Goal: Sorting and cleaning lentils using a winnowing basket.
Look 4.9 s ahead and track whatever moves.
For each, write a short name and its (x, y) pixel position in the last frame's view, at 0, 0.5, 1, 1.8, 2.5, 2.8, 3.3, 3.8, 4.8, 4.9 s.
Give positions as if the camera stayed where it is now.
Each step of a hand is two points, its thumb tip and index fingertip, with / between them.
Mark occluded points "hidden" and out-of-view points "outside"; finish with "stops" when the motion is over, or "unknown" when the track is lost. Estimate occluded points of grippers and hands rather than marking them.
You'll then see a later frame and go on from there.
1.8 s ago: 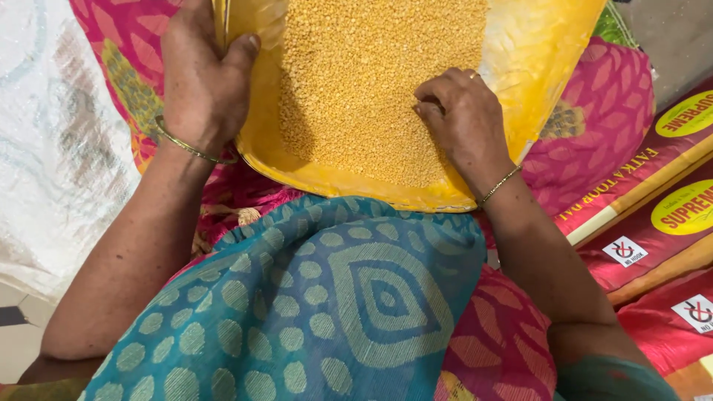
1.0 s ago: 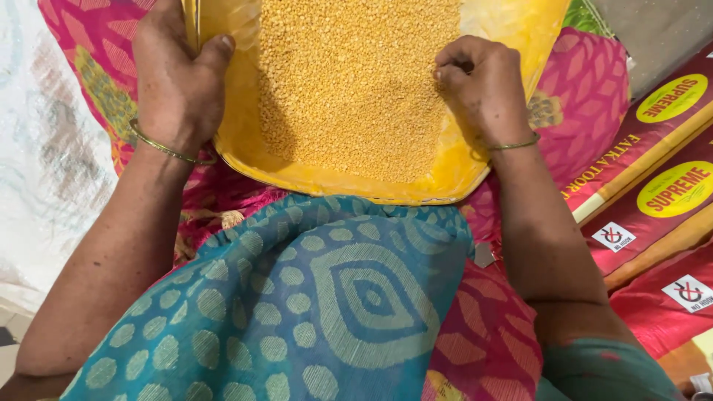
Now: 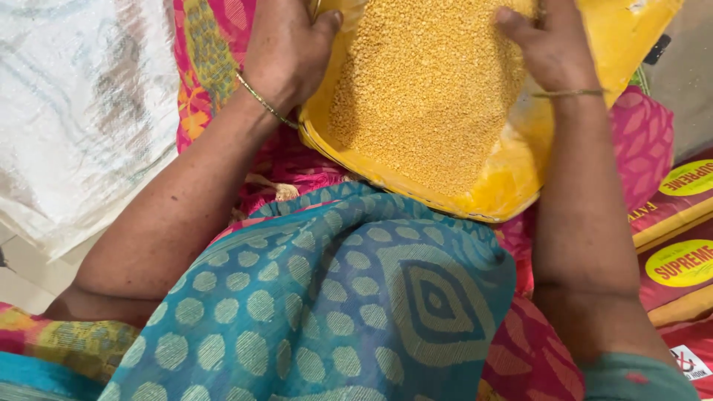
yellow winnowing basket with lentils: (455, 61) (461, 58) (456, 64) (466, 55) (453, 56) (451, 60) (460, 58) (468, 58) stops
left hand: (337, 15)/outside (334, 11)/outside (330, 17)/outside (336, 15)/outside (330, 28)/outside (333, 30)/outside (336, 22)/outside (342, 17)/(328, 5) (343, 29)/(331, 1) (342, 27)/outside
right hand: (500, 19)/outside (418, 171)/(390, 122) (567, 106)/(560, 71) (436, 102)/(450, 44) outside outside outside (434, 143)/(438, 136) outside (383, 52)/outside

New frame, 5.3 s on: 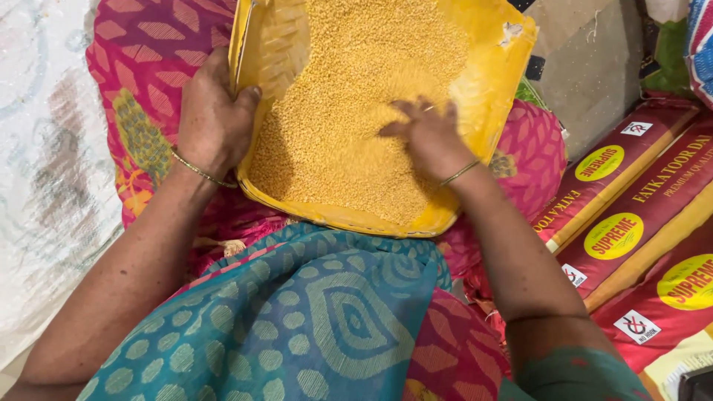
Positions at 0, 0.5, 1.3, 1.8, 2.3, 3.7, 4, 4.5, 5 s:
yellow winnowing basket with lentils: (370, 95) (370, 96) (374, 96) (373, 96) (373, 102) (369, 104) (369, 108) stops
right hand: (413, 142)/(380, 130) (402, 25)/(401, 18) (420, 80)/(424, 38) (342, 173)/(306, 147) (406, 88)/(403, 43) (391, 90)/(360, 52) (441, 112)/(420, 98) (451, 106)/(428, 84) (430, 93)/(408, 78)

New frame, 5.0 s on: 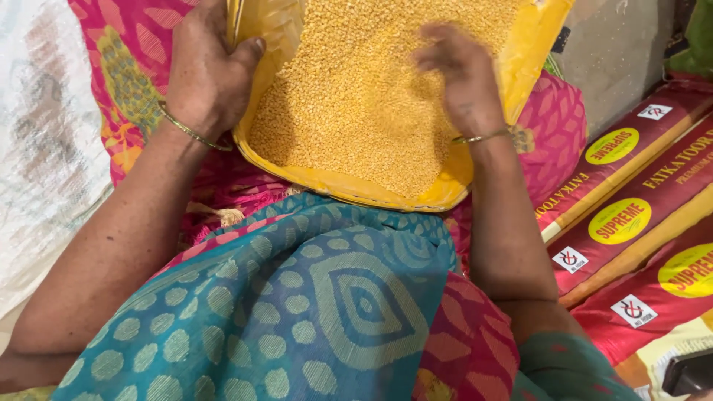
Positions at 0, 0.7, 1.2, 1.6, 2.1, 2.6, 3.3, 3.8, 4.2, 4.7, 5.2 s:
left hand: (257, 43)/(255, 6) (259, 35)/(251, 9) (261, 37)/outside (258, 42)/(244, 3) (262, 37)/(256, 14) (260, 33)/(253, 12) (257, 39)/(256, 14) (260, 31)/(252, 5) (260, 31)/(247, 2) (253, 38)/(239, 14) (262, 42)/(249, 23)
right hand: (449, 53)/(427, 33) (397, 127)/(393, 118) (391, 132)/(394, 121) (488, 51)/(496, 39) (393, 41)/outside (412, 143)/(376, 129) (477, 49)/(477, 9) (465, 96)/(448, 87) (445, 104)/(409, 62) (354, 84)/(349, 71) (330, 89)/(334, 75)

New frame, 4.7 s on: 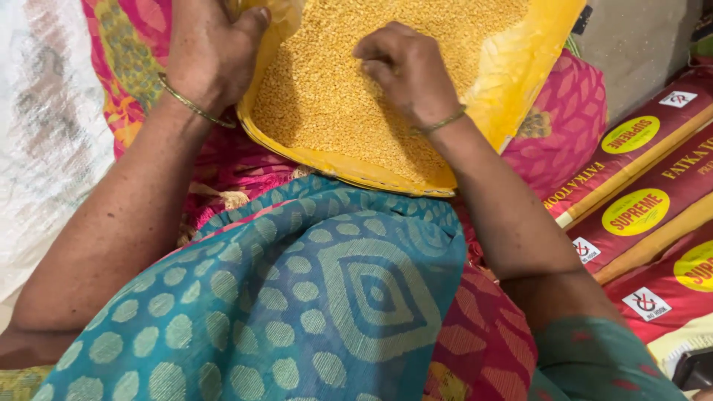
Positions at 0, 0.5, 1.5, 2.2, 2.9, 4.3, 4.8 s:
left hand: (261, 14)/outside (270, 18)/outside (268, 12)/(262, 10) (266, 12)/(259, 4) (264, 5)/outside unknown
right hand: (366, 66)/(361, 51) (340, 71)/(345, 56) (397, 66)/(397, 51) unknown

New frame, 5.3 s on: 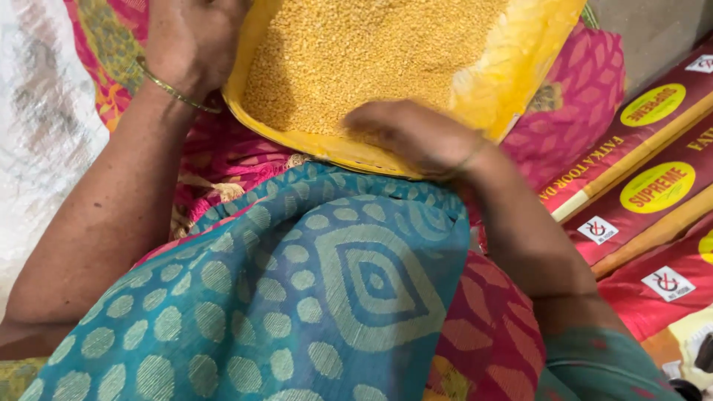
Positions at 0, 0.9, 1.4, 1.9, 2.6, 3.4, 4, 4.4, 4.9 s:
yellow winnowing basket with lentils: (392, 25) (402, 19) outside outside outside hidden outside (479, 54) (457, 61)
left hand: outside (250, 8)/outside (235, 17)/outside outside outside unknown
right hand: (380, 131)/(347, 114) (476, 67)/(456, 39) (619, 82)/(630, 34) outside outside outside outside (643, 89)/(603, 72) (620, 85)/(590, 58)

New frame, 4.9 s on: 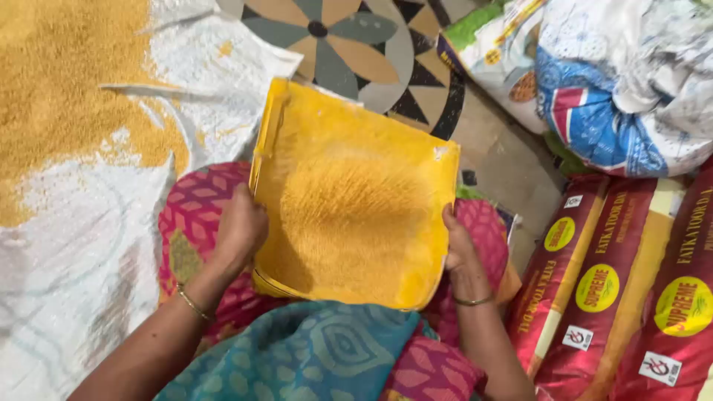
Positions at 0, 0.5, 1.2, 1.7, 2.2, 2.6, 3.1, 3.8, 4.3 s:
yellow winnowing basket with lentils: (352, 206) (370, 144) (353, 197) (376, 132) (415, 94) (369, 170) (349, 194) (363, 173) (348, 194)
left hand: (257, 198)/(247, 189) (257, 171)/(246, 153) (257, 183)/(248, 173) (263, 161)/(248, 144) (254, 146)/(234, 124) (250, 179)/(237, 172) (254, 182)/(247, 178) (252, 174)/(242, 171) (250, 182)/(246, 172)
right hand: (452, 197)/(433, 191) (464, 177)/(443, 174) (450, 193)/(430, 187) (463, 177)/(455, 169) (533, 158)/(511, 139) (480, 185)/(468, 179) (448, 193)/(433, 187) (477, 180)/(457, 174) (447, 191)/(427, 188)

